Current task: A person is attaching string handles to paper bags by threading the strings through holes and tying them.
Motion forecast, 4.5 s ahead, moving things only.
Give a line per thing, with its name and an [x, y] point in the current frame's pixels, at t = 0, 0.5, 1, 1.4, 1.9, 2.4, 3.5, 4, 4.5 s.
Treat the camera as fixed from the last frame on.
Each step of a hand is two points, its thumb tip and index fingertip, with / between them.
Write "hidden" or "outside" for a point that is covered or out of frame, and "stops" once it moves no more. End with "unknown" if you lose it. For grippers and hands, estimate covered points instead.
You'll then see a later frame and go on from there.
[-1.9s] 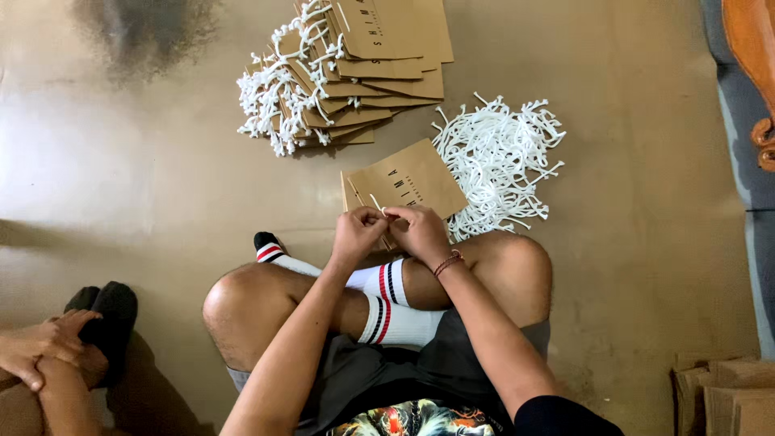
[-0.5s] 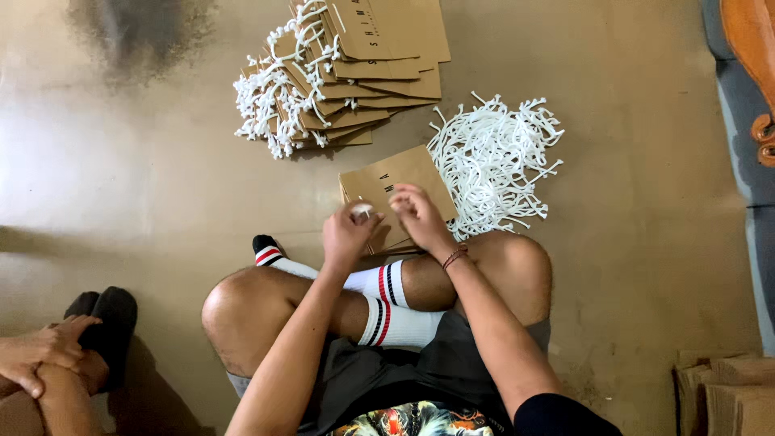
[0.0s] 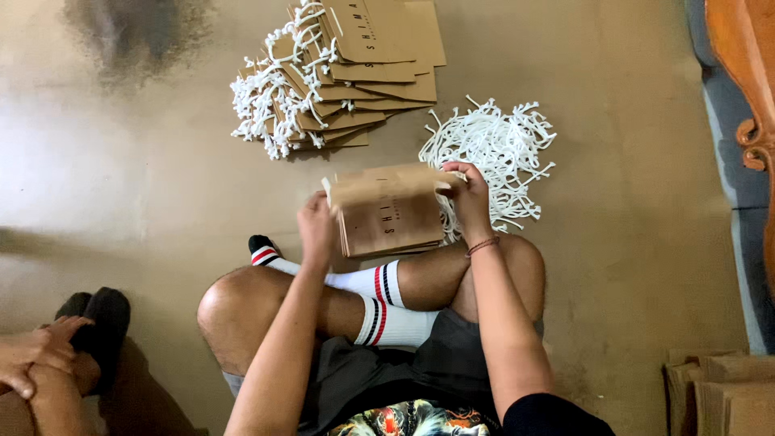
brown paper bag: [390, 187] [389, 208] [390, 206] [390, 206] [390, 206] [401, 210] stops
white string handle: [327, 190] [328, 214] [328, 214] [328, 214] [328, 214] hidden hidden hidden hidden
white string handle: hidden [466, 185] [410, 212] [401, 217] [413, 214] [419, 219] [430, 221] [380, 204] [380, 206]
left hand: [332, 205]/[335, 196] [357, 221]/[339, 201] [383, 209]/[383, 202] [376, 219]/[373, 198] [375, 218]/[371, 209] [368, 222]/[365, 204] [371, 210]/[370, 214] [369, 211]/[375, 207] [369, 205]/[367, 198]
right hand: [447, 175]/[445, 168] [463, 184]/[461, 181] [381, 214]/[379, 210] [379, 219]/[380, 211] [380, 217]/[379, 215] [381, 207]/[381, 208] [378, 220]/[373, 214] [386, 211]/[374, 193] [381, 215]/[374, 212]

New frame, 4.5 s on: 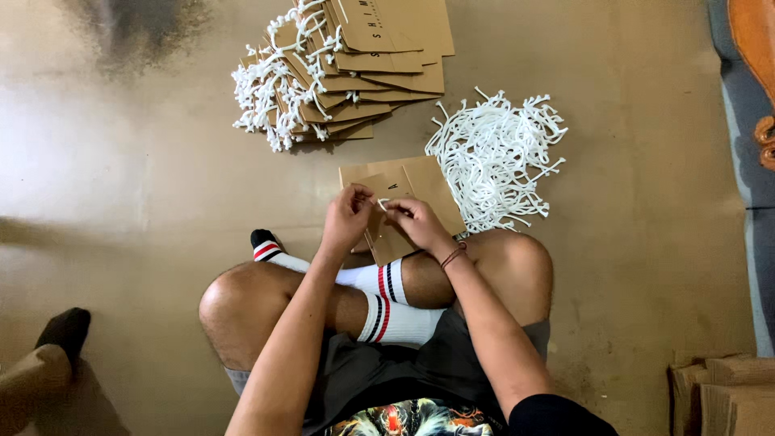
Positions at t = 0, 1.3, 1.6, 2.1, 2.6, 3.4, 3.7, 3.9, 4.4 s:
white string handle: [384, 203] [385, 201] [382, 206] [372, 212] [387, 183] [385, 198] stops
left hand: [372, 202]/[371, 195] [387, 210]/[387, 205] [385, 211]/[385, 204] [367, 225]/[355, 206] [353, 205]/[344, 187] [382, 215]/[381, 206] [377, 219]/[366, 203] [374, 221]/[366, 214] [361, 223]/[365, 224]
right hand: [385, 212]/[377, 209] [390, 202]/[389, 202] [391, 201]/[389, 201] [385, 214]/[381, 210] [403, 207]/[404, 201] [385, 225]/[383, 207] [380, 222]/[378, 215] [380, 220]/[379, 218] [379, 230]/[380, 229]

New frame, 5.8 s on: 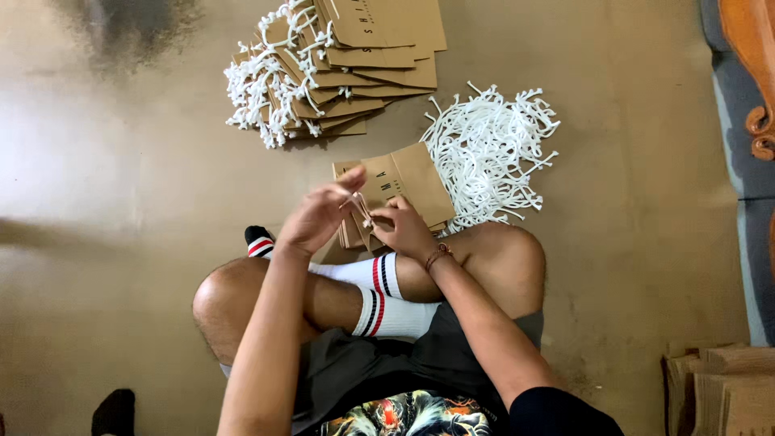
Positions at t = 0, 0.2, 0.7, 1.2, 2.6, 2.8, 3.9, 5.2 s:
white string handle: [357, 197] [369, 244] [369, 242] [369, 212] [365, 191] [365, 190] [366, 192] hidden
white string handle: [368, 223] [375, 254] [384, 254] hidden [379, 205] stops
left hand: [342, 194]/[346, 197] [357, 202]/[359, 198] [363, 206]/[364, 199] [360, 225]/[353, 229] [377, 209]/[379, 202] [375, 208]/[376, 201] [376, 210]/[378, 211] [388, 209]/[389, 199]
right hand: [376, 230]/[373, 216] [369, 235]/[369, 211] [378, 260]/[386, 251] [381, 254]/[389, 260] [387, 209]/[386, 201] [390, 209]/[386, 202] [380, 211]/[382, 210] [355, 234]/[368, 212]

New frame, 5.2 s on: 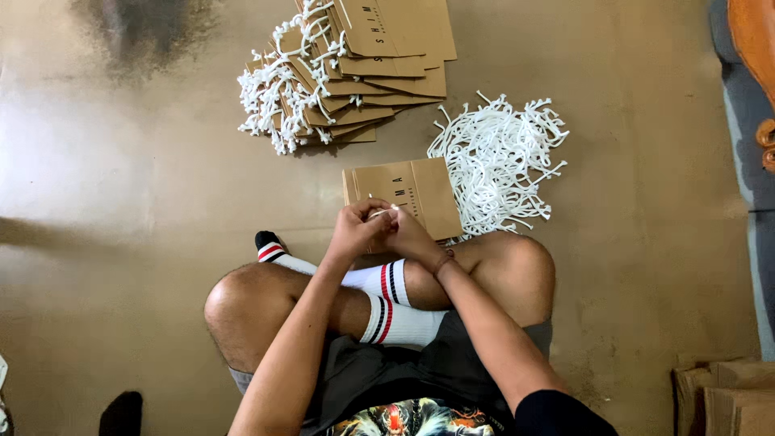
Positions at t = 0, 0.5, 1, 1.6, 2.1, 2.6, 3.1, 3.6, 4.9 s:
brown paper bag: [404, 203] [403, 210] [405, 210] [406, 203] [409, 200] [410, 198] [414, 196] [404, 185] [372, 13]
brown paper bag: hidden hidden hidden hidden hidden hidden hidden [404, 237] [395, 207]
white string handle: hidden hidden hidden [363, 216] [368, 192] [369, 190] [373, 185] [358, 181] hidden
white string handle: [385, 211] [375, 239] [373, 246] [367, 238] [382, 218] [382, 218] [384, 216] [375, 218] hidden
left hand: [395, 216]/[396, 206] [369, 217]/[365, 206] [371, 218]/[369, 212] [347, 198]/[342, 200] [383, 220]/[384, 230] [386, 222]/[381, 223] [383, 225]/[373, 201] [367, 208]/[362, 195] [360, 227]/[339, 205]
right hand: [362, 240]/[375, 219] [376, 242]/[379, 231] [380, 247]/[374, 243] [388, 240]/[377, 232] [385, 226]/[388, 226] [383, 222]/[386, 221] [386, 222]/[388, 222] [384, 229]/[383, 231] [466, 180]/[471, 181]

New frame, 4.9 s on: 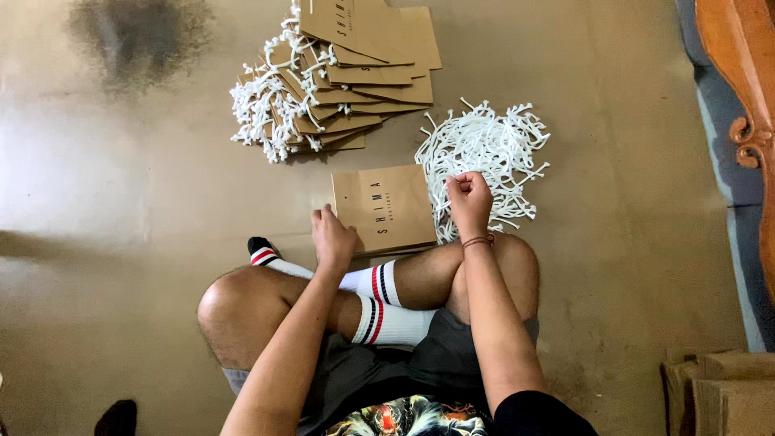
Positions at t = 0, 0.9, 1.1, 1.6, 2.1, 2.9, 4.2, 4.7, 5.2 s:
brown paper bag: [384, 210] [392, 213] [391, 213] [391, 213] [391, 213] [393, 214] [398, 210] [400, 209] [393, 208]
white string handle: [453, 180] [390, 217] [385, 222] [396, 203] [411, 221] [414, 219] [427, 212] [358, 197] [373, 211]
left hand: [351, 230]/[330, 209] [367, 231]/[349, 218] [377, 204]/[376, 200] [360, 225]/[362, 219] [387, 221]/[387, 215] [359, 221]/[354, 210] [366, 213]/[367, 208] [337, 191]/[341, 188] [368, 224]/[367, 209]
right hand: [451, 180]/[456, 182] [398, 211]/[397, 215] [385, 221]/[387, 222] [427, 189]/[428, 190] [377, 223]/[379, 209] [380, 218]/[380, 215] [374, 216]/[371, 216] [375, 217]/[377, 221] [374, 221]/[372, 214]

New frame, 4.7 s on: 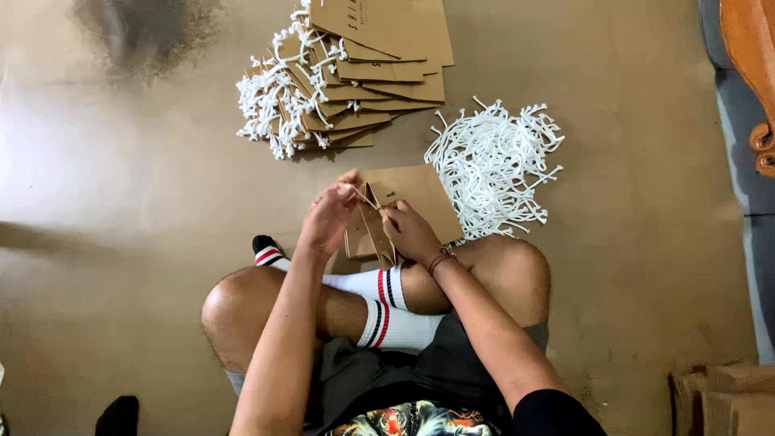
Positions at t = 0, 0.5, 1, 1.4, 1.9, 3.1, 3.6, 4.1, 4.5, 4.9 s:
white string handle: [366, 199] [380, 213] [382, 210] [380, 208] [393, 219] [388, 195] stops
left hand: [345, 192]/[349, 190] [375, 226]/[374, 211] [383, 219]/[380, 215] [376, 215]/[380, 213] [386, 212]/[387, 211] [362, 208]/[358, 196] [390, 219]/[390, 212] [378, 225]/[369, 215] [366, 228]/[368, 225] [370, 222]/[374, 228]
right hand: [383, 219]/[385, 223] [382, 224]/[380, 217] [381, 220]/[376, 213] [384, 211]/[382, 206] [392, 208]/[389, 208] [385, 217]/[388, 214] [387, 231]/[384, 210] [384, 222]/[381, 220] [383, 230]/[383, 230] [382, 230]/[383, 232]

